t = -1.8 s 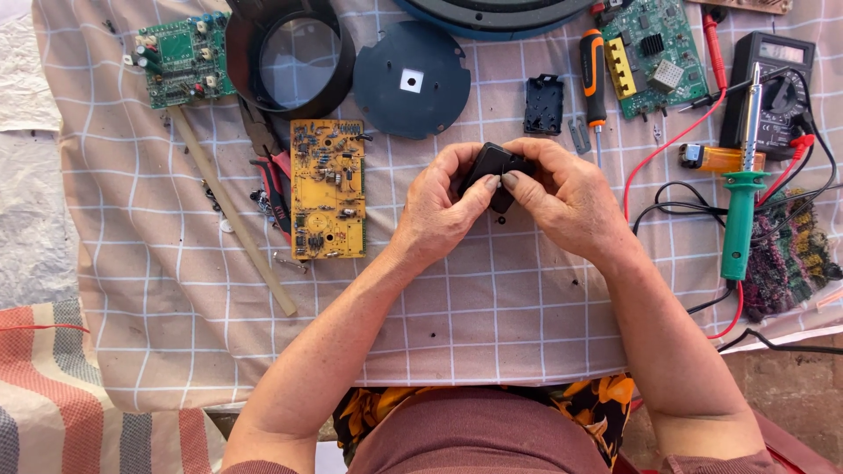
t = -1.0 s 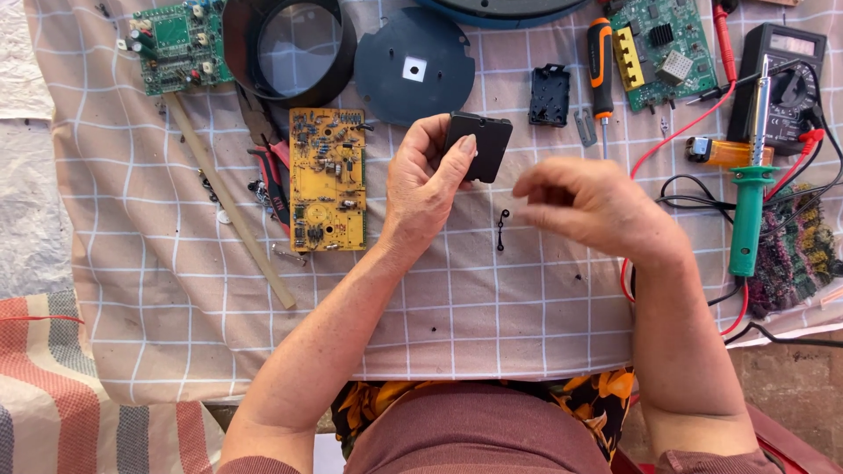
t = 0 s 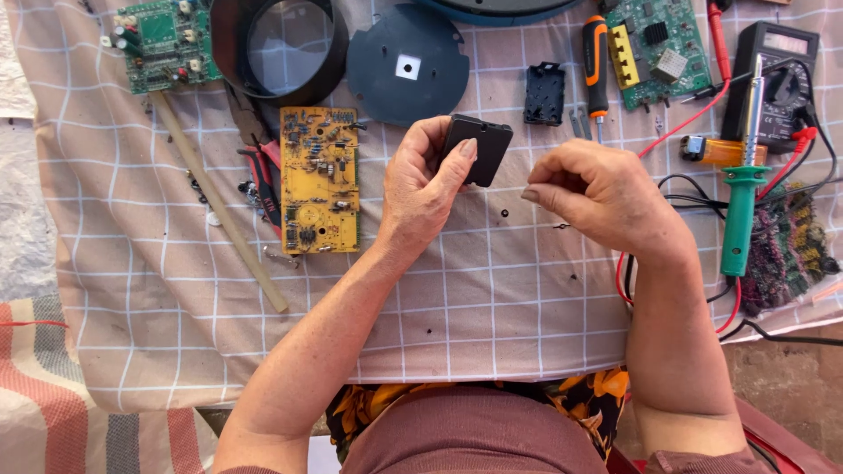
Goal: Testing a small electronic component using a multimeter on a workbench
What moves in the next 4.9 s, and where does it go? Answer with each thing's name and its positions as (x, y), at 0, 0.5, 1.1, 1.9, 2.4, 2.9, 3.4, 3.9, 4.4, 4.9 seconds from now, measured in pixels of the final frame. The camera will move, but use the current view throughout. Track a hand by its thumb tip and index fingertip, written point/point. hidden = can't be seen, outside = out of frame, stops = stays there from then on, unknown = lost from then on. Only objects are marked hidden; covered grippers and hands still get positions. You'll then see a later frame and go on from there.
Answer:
small black clock hand: (561, 225) (573, 225) (512, 199) (503, 190) stops
right hand: (527, 194)/(531, 184) (579, 206)/(586, 201) (522, 185)/(518, 175) (503, 210)/(503, 176) (499, 213)/(485, 163) (501, 212)/(497, 179) (543, 112)/(530, 130) (542, 101)/(533, 123) (530, 117)/(530, 131) (544, 116)/(536, 127)

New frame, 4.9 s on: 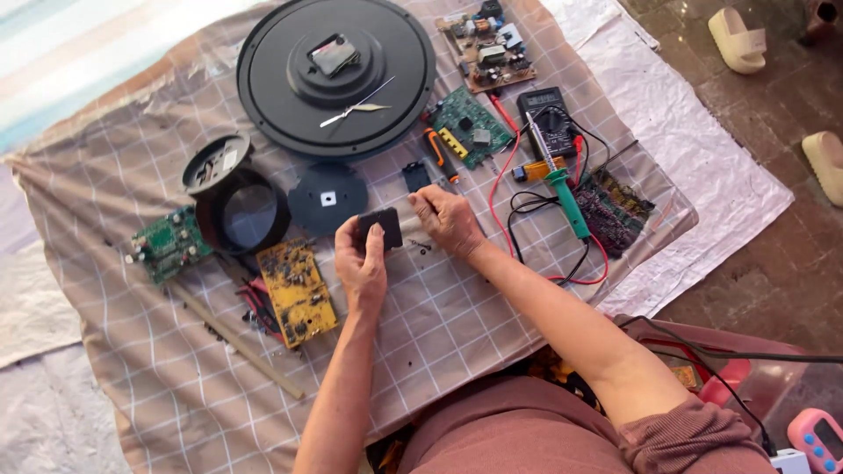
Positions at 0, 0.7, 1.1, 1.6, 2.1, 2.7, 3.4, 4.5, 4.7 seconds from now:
round black cover with barcode label: (216, 163) (216, 163) (216, 163) (216, 163) (216, 163) (216, 163) (216, 163) (153, 129) (196, 171)
left hand: (374, 228)/(364, 220) (396, 223)/(371, 208) (396, 220)/(373, 203) (401, 221)/(386, 206) (332, 279)/(276, 264) (305, 293)/(257, 286) (254, 223)/(242, 229) (184, 156)/(168, 156) (222, 207)/(207, 212)
right hand: (413, 194)/(413, 202) (428, 185)/(425, 190) (422, 193)/(421, 198) (420, 193)/(418, 197) (413, 193)/(414, 197) (412, 190)/(413, 196) (414, 185)/(415, 191) (422, 184)/(424, 193) (424, 184)/(424, 191)

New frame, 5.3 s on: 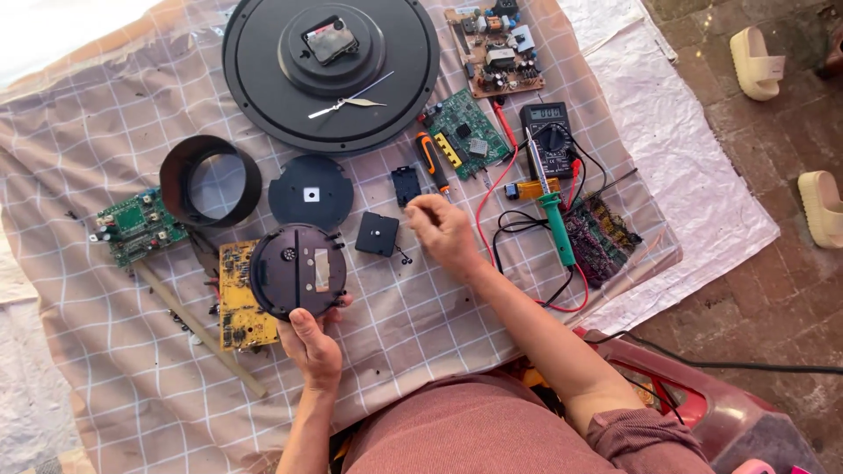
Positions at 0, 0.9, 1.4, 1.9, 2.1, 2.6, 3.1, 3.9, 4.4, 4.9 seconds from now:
red multimeter probe: (503, 124) (499, 179) (361, 301) (360, 298) (365, 297) (398, 275) (402, 304) (400, 317) (428, 199) (413, 219)
left hand: (295, 310)/(310, 292) (292, 303)/(317, 303) (290, 302)/(317, 306) (286, 303)/(311, 302) (289, 305)/(315, 304) (292, 300)/(316, 304) (298, 303)/(319, 304) (304, 302)/(322, 302) (303, 302)/(322, 302) (314, 294)/(329, 298)
right hand: (409, 214)/(408, 214) (499, 191)/(496, 184) (430, 264)/(423, 251) (374, 314)/(364, 302) (384, 311)/(372, 299) (424, 294)/(420, 289) (417, 309)/(407, 302) (380, 325)/(372, 315) (434, 177)/(437, 194) (412, 205)/(415, 213)

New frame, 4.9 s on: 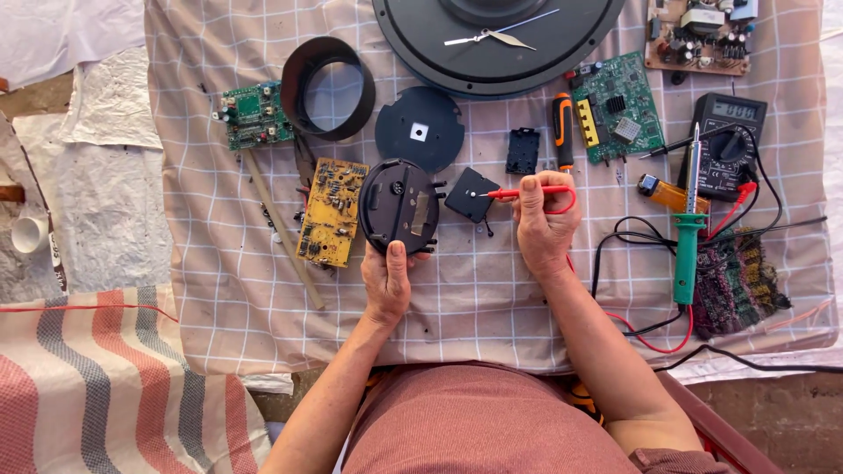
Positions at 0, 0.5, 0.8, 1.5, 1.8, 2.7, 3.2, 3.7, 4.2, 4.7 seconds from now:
round black cover with barcode label: (399, 208) (401, 207) (401, 208) (373, 194) (315, 93) stops
red multimeter probe: (523, 192) (519, 191) (519, 191) (532, 182) (537, 182) (538, 182) (529, 188) (525, 191) (525, 188) (545, 178)
left hand: (396, 240)/(409, 247) (398, 240)/(410, 249) (400, 240)/(410, 250) (364, 231)/(378, 218) (317, 138)/(308, 112) (499, 222)/(463, 167) (493, 226)/(460, 166) (496, 232)/(460, 173) (493, 231)/(457, 183) (436, 171)/(462, 159)
right hand: (529, 177)/(528, 187) (520, 175)/(522, 184) (518, 176)/(521, 184) (553, 162)/(543, 176) (550, 162)/(543, 174) (548, 164)/(541, 176) (535, 174)/(532, 181) (528, 172)/(529, 181) (526, 171)/(526, 181) (559, 160)/(545, 171)

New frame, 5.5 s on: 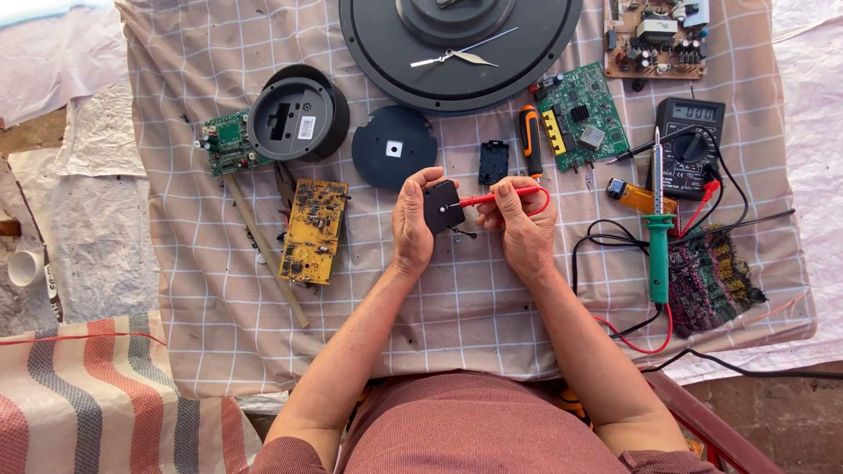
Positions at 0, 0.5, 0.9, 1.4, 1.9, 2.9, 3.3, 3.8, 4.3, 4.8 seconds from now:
square black clock movement: (441, 207) (444, 207) (445, 208) (446, 209) (445, 208) (446, 209) (446, 208) (444, 206) (447, 203) (466, 197)
red multimeter probe: (494, 198) (495, 198) (495, 197) (495, 196) (495, 198) (495, 198) (495, 198) (496, 197) (474, 222) (502, 201)
left hand: (408, 185)/(438, 172) (409, 185)/(438, 174) (409, 185)/(438, 174) (412, 185)/(440, 176) (411, 185)/(440, 174) (412, 186)/(439, 176) (412, 185)/(440, 175) (412, 187)/(438, 172) (424, 191)/(429, 161) (477, 215)/(455, 164)
right hand: (502, 183)/(495, 189) (498, 182)/(493, 189) (498, 183)/(494, 188) (501, 181)/(495, 189) (495, 183)/(493, 191) (494, 183)/(493, 189) (493, 183)/(492, 189) (503, 180)/(496, 189) (479, 196)/(469, 213) (522, 175)/(501, 191)

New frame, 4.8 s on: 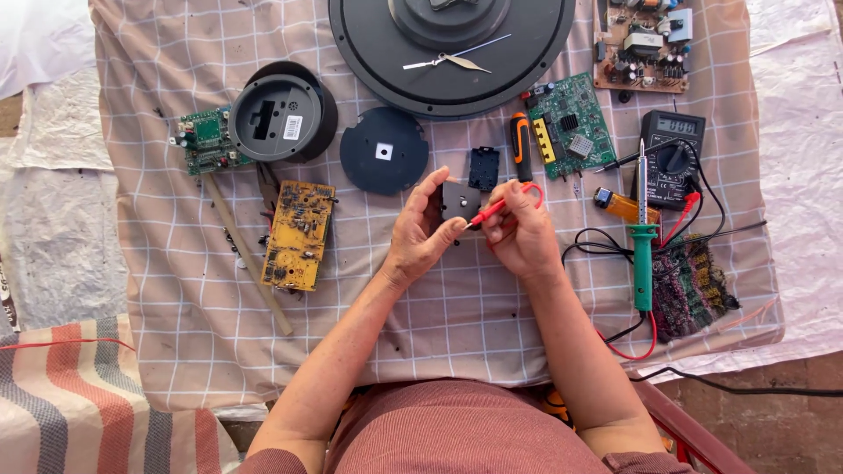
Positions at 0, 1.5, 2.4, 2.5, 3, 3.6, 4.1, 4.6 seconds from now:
square black clock movement: (460, 204) (458, 200) (458, 196) (459, 196) (463, 197) (459, 199) (448, 194) (443, 194)
red multimeter probe: (495, 208) (501, 200) (513, 197) (520, 191) (515, 187) (779, 262) (670, 217) (689, 218)
left hand: (471, 223)/(449, 171) (476, 221)/(441, 172) (474, 218)/(441, 170) (475, 218)/(441, 170) (477, 220)/(448, 177) (474, 221)/(444, 179) (461, 217)/(430, 174) (455, 216)/(426, 173)
right hand: (515, 183)/(494, 198) (506, 190)/(501, 193) (522, 185)/(514, 189) (532, 181)/(523, 184) (514, 182)/(512, 179) (802, 262)/(792, 261) (685, 213)/(678, 212) (701, 216)/(699, 211)

